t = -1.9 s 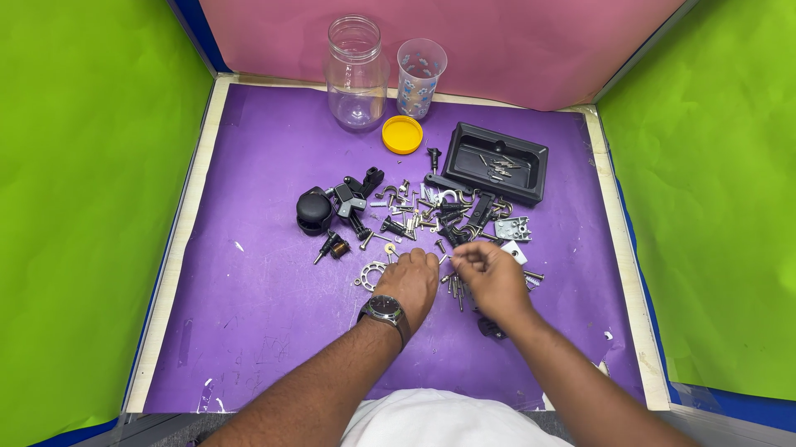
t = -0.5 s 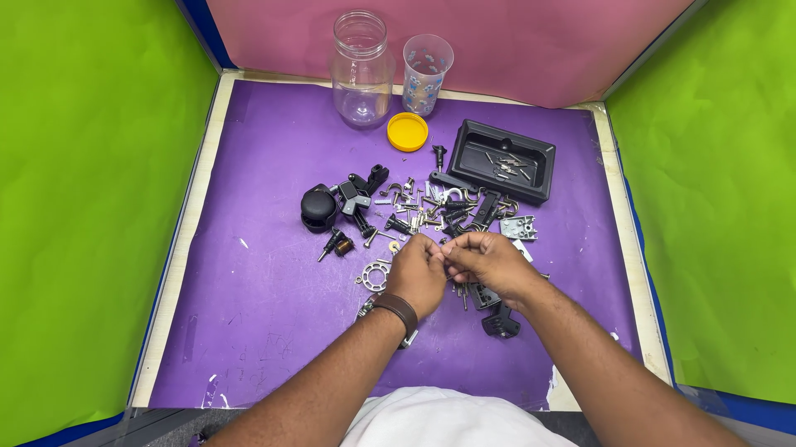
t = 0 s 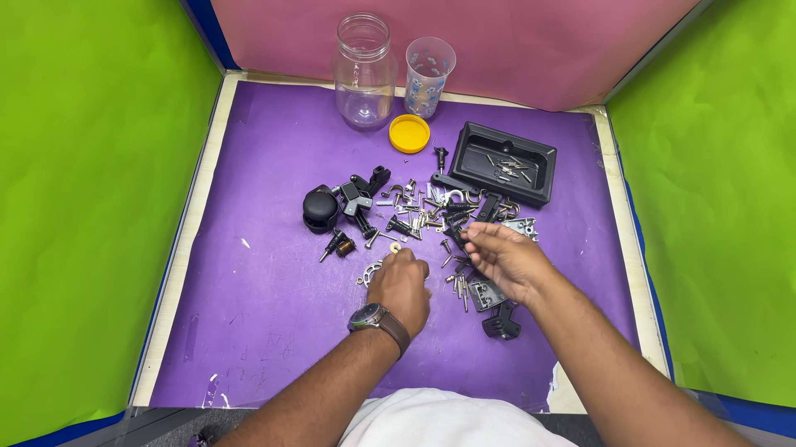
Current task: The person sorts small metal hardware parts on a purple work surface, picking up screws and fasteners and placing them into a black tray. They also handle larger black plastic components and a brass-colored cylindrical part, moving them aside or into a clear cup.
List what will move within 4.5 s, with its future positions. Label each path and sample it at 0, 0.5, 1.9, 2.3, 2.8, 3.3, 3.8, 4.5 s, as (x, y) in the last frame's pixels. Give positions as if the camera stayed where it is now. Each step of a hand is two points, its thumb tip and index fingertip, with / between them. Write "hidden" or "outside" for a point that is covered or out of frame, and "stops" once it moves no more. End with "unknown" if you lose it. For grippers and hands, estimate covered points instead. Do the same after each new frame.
thin silver nail: (464, 233) (523, 182) hidden hidden hidden hidden hidden hidden
left hand: (425, 294)/(422, 280) (416, 288)/(419, 287) (438, 264)/(428, 261) (435, 274)/(427, 270) (432, 283)/(421, 266) (414, 283)/(409, 264) (391, 285)/(400, 262) (403, 287)/(407, 265)
right hand: (475, 232)/(471, 227) (532, 179)/(529, 181) (482, 224)/(477, 229) (536, 175)/(529, 178) (475, 219)/(475, 210) (418, 277)/(414, 242) (421, 288)/(427, 259) (416, 299)/(423, 266)

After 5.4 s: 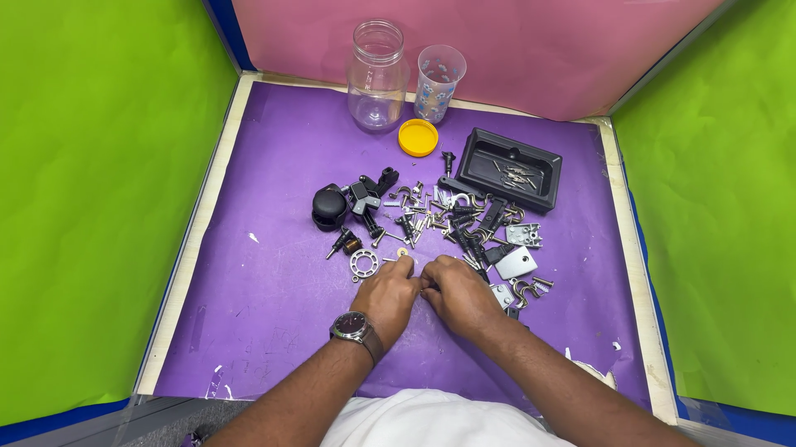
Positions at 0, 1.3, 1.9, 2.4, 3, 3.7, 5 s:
thin silver nail: hidden hidden (448, 266) (506, 195) (515, 167) hidden hidden
thin silver nail: hidden hidden hidden hidden hidden (430, 265) (521, 187)
left hand: (405, 292)/(418, 286) (403, 294)/(412, 280) (416, 266)/(416, 268) (430, 274)/(430, 275) (430, 277)/(430, 277) (428, 273)/(430, 269) (430, 282)/(430, 278)
right hand: (425, 294)/(428, 286) (442, 299)/(429, 283) (458, 257)/(451, 248) (515, 193)/(514, 186) (527, 163)/(528, 158) (470, 236)/(461, 217) (530, 186)/(528, 186)

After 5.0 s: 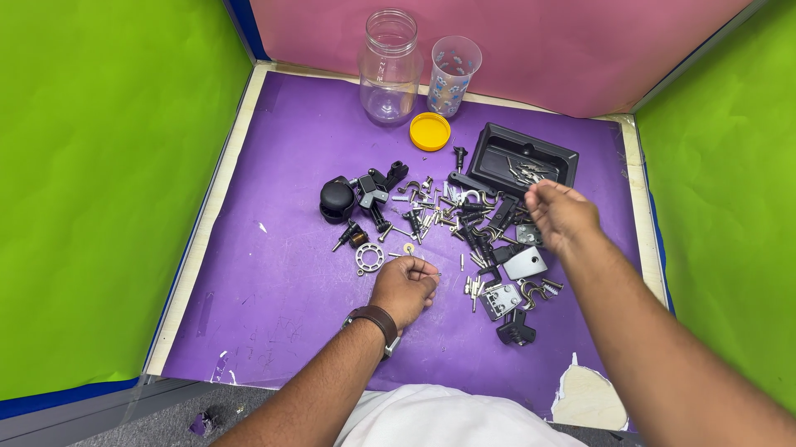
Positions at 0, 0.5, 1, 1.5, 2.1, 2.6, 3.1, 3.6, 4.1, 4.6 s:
thin silver nail: (532, 186) (547, 176) hidden hidden hidden hidden hidden hidden hidden hidden
thin silver nail: (437, 274) (437, 275) (437, 274) (435, 271) (450, 257) (515, 192) (518, 173) hidden hidden hidden
short silver pin: hidden hidden hidden hidden hidden hidden hidden hidden (444, 266) (475, 222)
left hand: (436, 279)/(436, 275) (437, 280)/(436, 274) (435, 276)/(437, 274) (431, 274)/(432, 270) (431, 270)/(433, 267) (431, 274)/(435, 269) (430, 275)/(434, 268) (428, 275)/(434, 264) (438, 263)/(435, 255) (441, 257)/(437, 248)
right hand: (542, 185)/(540, 185) (560, 173)/(558, 172) (448, 262)/(445, 251) (438, 272)/(437, 266) (458, 259)/(456, 258) (521, 191)/(523, 190) (527, 172)/(526, 170) (508, 187)/(509, 181) (453, 269)/(448, 265) (489, 220)/(488, 217)

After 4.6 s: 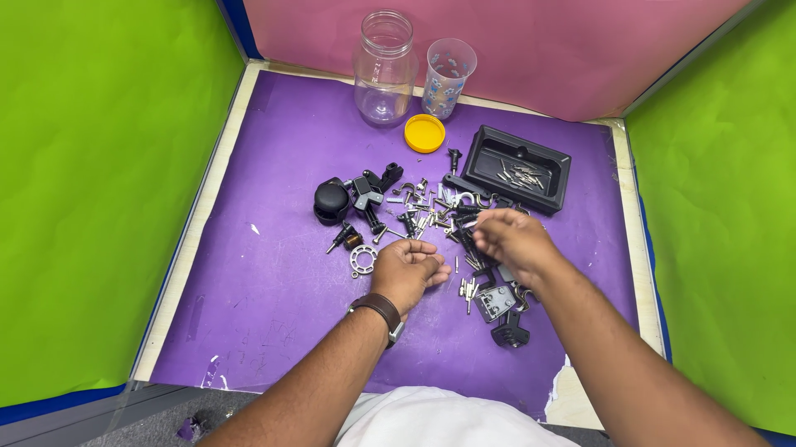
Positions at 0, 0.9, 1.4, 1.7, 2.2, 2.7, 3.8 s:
short silver pin: (470, 225) (529, 183) hidden hidden hidden hidden hidden
left hand: (436, 261)/(433, 251) (430, 271)/(428, 265) (415, 287)/(412, 263) (397, 279)/(414, 264) (399, 276)/(419, 262) (404, 276)/(412, 259) (411, 283)/(421, 269)
right hand: (484, 223)/(483, 220) (538, 180)/(538, 179) (448, 271)/(446, 249) (447, 282)/(440, 261) (448, 278)/(438, 263) (423, 289)/(422, 262) (430, 283)/(436, 277)

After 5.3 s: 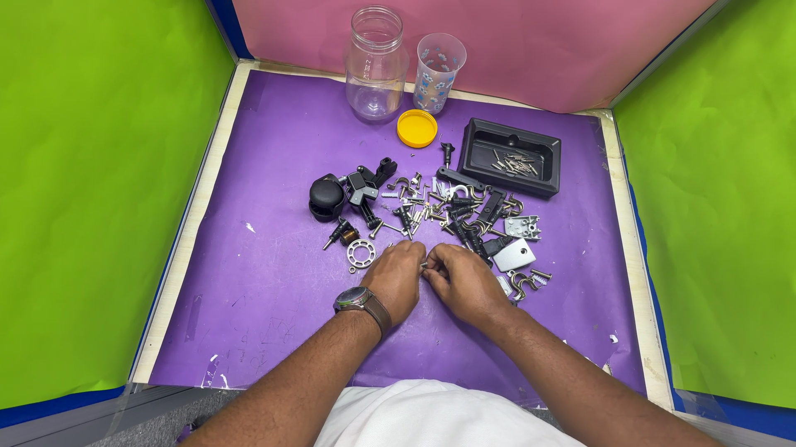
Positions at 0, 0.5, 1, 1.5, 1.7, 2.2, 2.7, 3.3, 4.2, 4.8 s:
small metal screw: hidden hidden (424, 250) (440, 239) (460, 223) (516, 192) hidden hidden hidden hidden
dark metal screw: hidden hidden hidden hidden hidden hidden hidden (448, 236) (456, 205) (453, 205)
left hand: (412, 271)/(418, 263) (415, 266)/(417, 263) (422, 249)/(419, 246) (429, 236)/(433, 238) (431, 237)/(431, 239) (427, 251)/(426, 253) (422, 255)/(419, 244) (426, 246)/(425, 237) (433, 202)/(436, 190) (445, 200)/(445, 185)
right hand: (427, 275)/(434, 270) (428, 274)/(431, 270) (428, 260)/(425, 254) (448, 242)/(439, 238) (472, 216)/(465, 219) (516, 167)/(512, 169) (476, 221)/(468, 199) (455, 230)/(452, 226) (476, 206)/(461, 213) (465, 210)/(454, 203)

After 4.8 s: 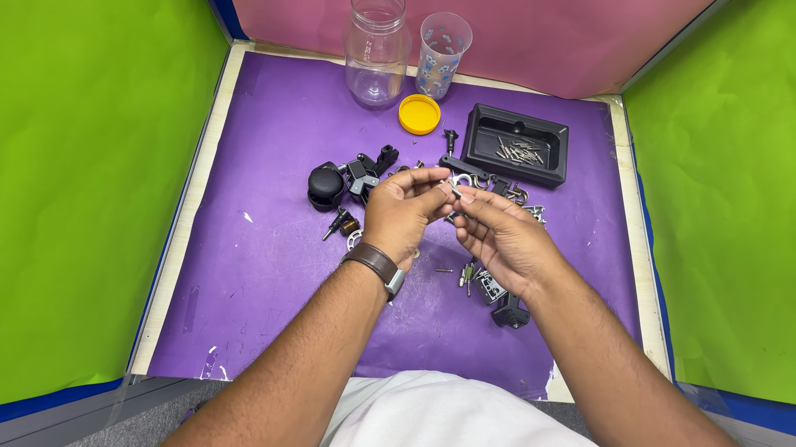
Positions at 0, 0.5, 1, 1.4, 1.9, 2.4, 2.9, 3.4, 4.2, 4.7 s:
dark metal screw: (455, 194) (443, 214) (502, 163) hidden hidden hidden hidden hidden hidden hidden
thin silver nail: hidden hidden (434, 251) (430, 242) (434, 232) (509, 160) (503, 152) hidden hidden hidden
left hand: (447, 188)/(448, 173) (433, 199)/(432, 199) (428, 252)/(429, 252) (424, 248)/(425, 242) (428, 226)/(428, 225) (422, 240)/(413, 228) (419, 248)/(412, 235) (415, 243)/(406, 232) (422, 252)/(411, 239) (421, 253)/(411, 240)
right hand: (468, 198)/(457, 192) (454, 216)/(447, 218) (512, 161)/(505, 160) (480, 189)/(479, 184) (439, 238)/(435, 233) (516, 156)/(509, 158) (513, 153)/(509, 151) (507, 185)/(510, 174) (467, 236)/(475, 209) (475, 227)/(475, 209)

